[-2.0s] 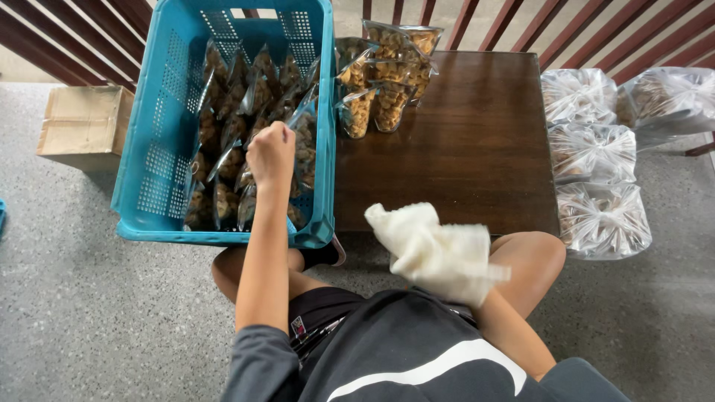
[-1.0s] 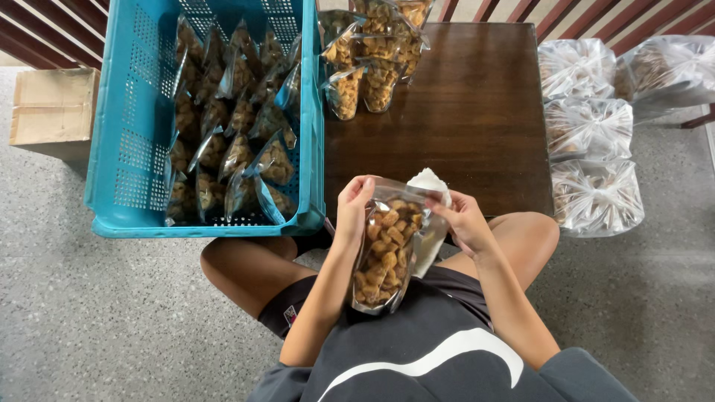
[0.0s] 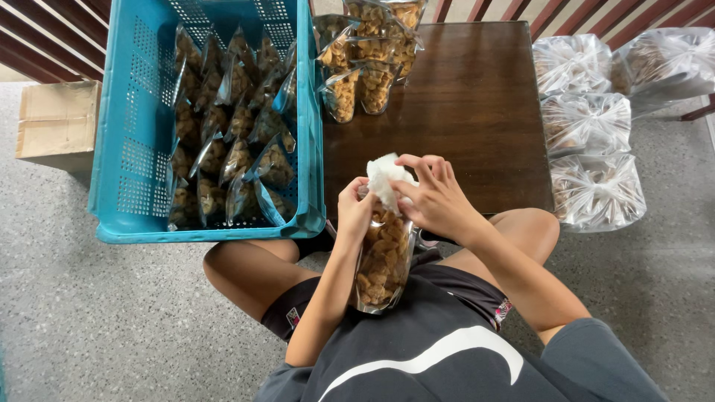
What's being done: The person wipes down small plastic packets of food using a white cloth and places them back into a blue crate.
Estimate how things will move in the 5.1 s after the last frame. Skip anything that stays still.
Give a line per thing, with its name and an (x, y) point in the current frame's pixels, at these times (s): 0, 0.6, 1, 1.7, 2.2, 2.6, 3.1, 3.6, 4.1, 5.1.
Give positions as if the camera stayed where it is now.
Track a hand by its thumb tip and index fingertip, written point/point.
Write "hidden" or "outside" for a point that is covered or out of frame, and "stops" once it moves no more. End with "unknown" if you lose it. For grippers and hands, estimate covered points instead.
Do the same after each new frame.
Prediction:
white cloth: (387, 179) (389, 184) (387, 191) (384, 193) (409, 185) (398, 192) (403, 200) (424, 211) (417, 206) (383, 165)
clear snack packet: (383, 251) (386, 256) (385, 258) (385, 260) (381, 247) (386, 255) (387, 256) (382, 254) (383, 235) (352, 185)
left hand: (378, 189)/(380, 185) (377, 184)/(390, 186) (370, 185)/(382, 191) (372, 185)/(383, 187) (366, 180)/(376, 185) (375, 187)/(378, 193) (384, 191)/(384, 194) (367, 190)/(372, 200) (345, 167)/(357, 182) (342, 203)/(345, 163)
right hand: (401, 204)/(393, 186) (393, 206)/(381, 193) (399, 207)/(398, 192) (393, 211)/(386, 195) (412, 195)/(411, 183) (396, 193)/(397, 178) (406, 204)/(418, 206) (430, 216)/(431, 209) (413, 207)/(379, 214) (360, 201)/(347, 170)

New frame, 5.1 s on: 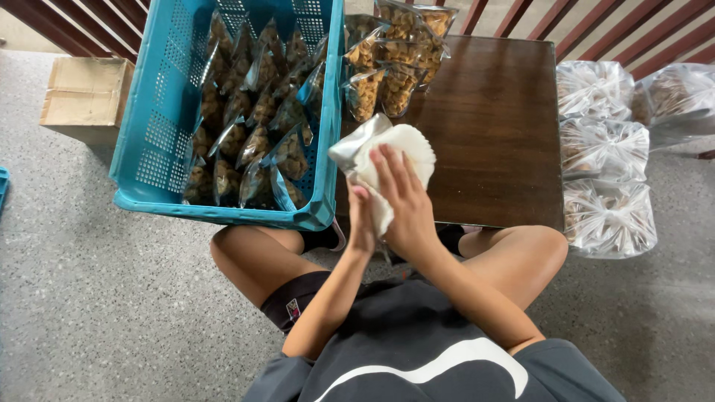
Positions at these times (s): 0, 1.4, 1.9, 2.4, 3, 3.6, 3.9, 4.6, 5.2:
white cloth: (400, 162) (383, 236) (393, 168) (347, 253) (443, 230) (458, 132) (442, 126) (390, 198) (375, 201)
clear snack packet: (366, 179) (314, 183) (331, 186) (283, 189) (389, 212) (443, 93) (423, 89) (423, 78) (423, 78)
left hand: (356, 194)/(362, 157) (248, 189)/(294, 138) (325, 217)/(318, 170) (246, 207)/(276, 174) (386, 214)/(398, 181) (350, 167)/(351, 153) (371, 159)/(376, 150) (300, 103)/(299, 96) (287, 143)/(270, 142)
right hand: (373, 195)/(364, 163) (367, 235)/(376, 190) (338, 226)/(332, 178) (339, 262)/(354, 200) (435, 193)/(435, 172) (478, 96)/(478, 99) (459, 96)/(451, 79) (395, 173)/(400, 172) (394, 187)/(383, 193)

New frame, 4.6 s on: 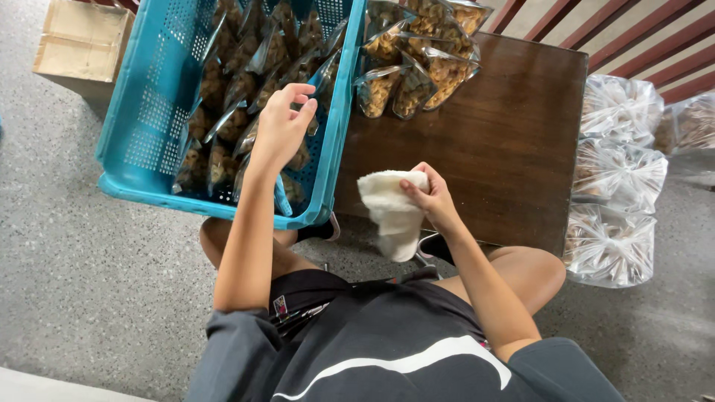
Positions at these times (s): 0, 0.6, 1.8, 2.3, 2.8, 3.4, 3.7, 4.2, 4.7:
white cloth: (393, 209) (377, 219) (428, 244) (421, 256) (422, 254) (433, 231) (423, 246) stops
clear snack packet: (296, 153) (284, 152) (379, 262) (380, 256) (381, 265) (389, 275) stops
left hand: (308, 98)/(308, 87) (289, 131)/(271, 126) (380, 199)/(380, 194) (368, 202)/(362, 208) (389, 192)/(388, 197) (394, 205)/(408, 203) (388, 205)/(408, 205) (396, 218)/(403, 205) (396, 207)/(400, 194)
right hand: (402, 183)/(408, 182) (399, 209)/(386, 211) (431, 209)/(424, 198) (426, 220)/(418, 207) (426, 219)/(429, 198) (418, 217)/(420, 205) (407, 224)/(396, 210) (414, 222)/(403, 205) (405, 219)/(395, 202)

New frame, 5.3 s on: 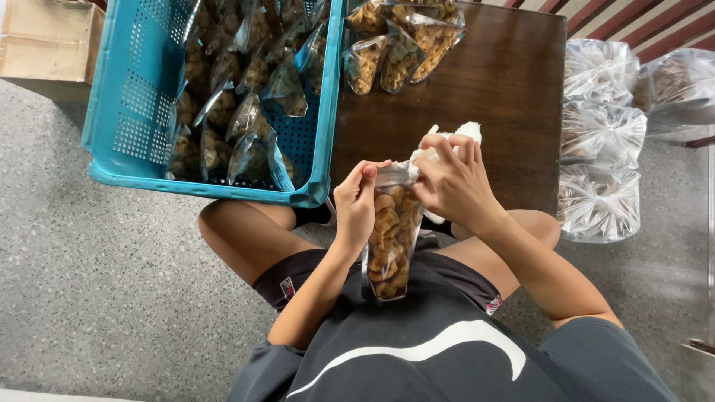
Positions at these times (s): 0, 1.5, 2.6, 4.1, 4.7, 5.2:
white cloth: (441, 156) (416, 203) (431, 222) (382, 204) (382, 207) (415, 221)
clear snack packet: (392, 234) (401, 251) (401, 246) (353, 140) (333, 147) (368, 157)
left hand: (375, 164)/(388, 167) (391, 193)/(393, 181) (382, 191)/(390, 184) (342, 173)/(347, 136) (323, 183)/(324, 151) (326, 164)/(319, 140)
right hand: (416, 179)/(417, 167) (403, 200)/(401, 165) (417, 190)/(419, 179) (377, 218)/(405, 172) (372, 228)/(396, 179) (406, 232)/(407, 211)

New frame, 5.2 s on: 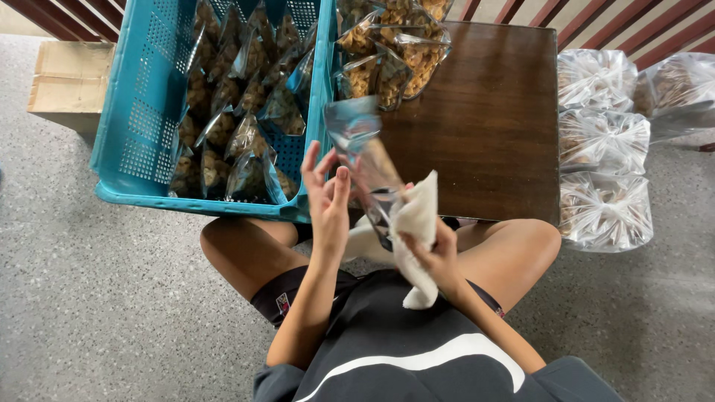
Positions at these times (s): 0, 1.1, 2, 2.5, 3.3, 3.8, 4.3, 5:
white cloth: (416, 229) (420, 245) (464, 212) (395, 150) (405, 175) (450, 201) (458, 201) (408, 221)
clear snack packet: (366, 168) (391, 204) (397, 203) (364, 109) (371, 107) stops
clear snack packet: (281, 183) (281, 183) (281, 183) (281, 183) (284, 187) (268, 123) (374, 243) (379, 270)
left hand: (326, 174)/(320, 153) (405, 247)/(372, 184) (410, 218)/(419, 179) (270, 140)/(252, 116) (298, 195)/(275, 196) (250, 137)/(248, 146) (361, 175)/(356, 164) (406, 203)/(394, 189)
right hand: (407, 240)/(407, 220) (395, 220)/(400, 179) (450, 194)/(436, 176) (393, 112)/(391, 104) (418, 162)/(419, 156) (459, 167)/(478, 155) (477, 186)/(472, 192) (407, 234)/(409, 197)

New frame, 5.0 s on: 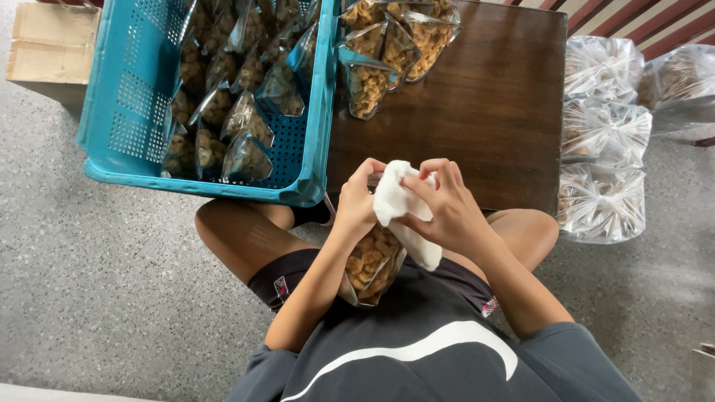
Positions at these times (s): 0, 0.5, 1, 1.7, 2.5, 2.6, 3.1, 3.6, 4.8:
white cloth: (402, 207) (409, 205) (390, 197) (401, 189) (396, 213) (388, 213) (404, 223) (392, 223) (422, 155)
clear snack packet: (371, 257) (374, 250) (370, 251) (369, 240) (369, 262) (368, 258) (365, 248) (372, 259) (382, 162)
left hand: (400, 188)/(388, 174) (376, 177)/(382, 179) (366, 186)/(379, 175) (353, 172)/(368, 171) (386, 201)/(378, 181) (372, 192)/(377, 172) (354, 179)/(357, 187) (356, 191)/(365, 183) (348, 193)/(385, 169)
right hand: (400, 221)/(403, 183) (396, 187)/(394, 175) (385, 201)/(380, 184) (397, 195)/(407, 180) (379, 198)/(391, 178) (375, 193)/(379, 173) (410, 199)/(414, 195) (394, 193)/(395, 192) (373, 202)/(374, 167)

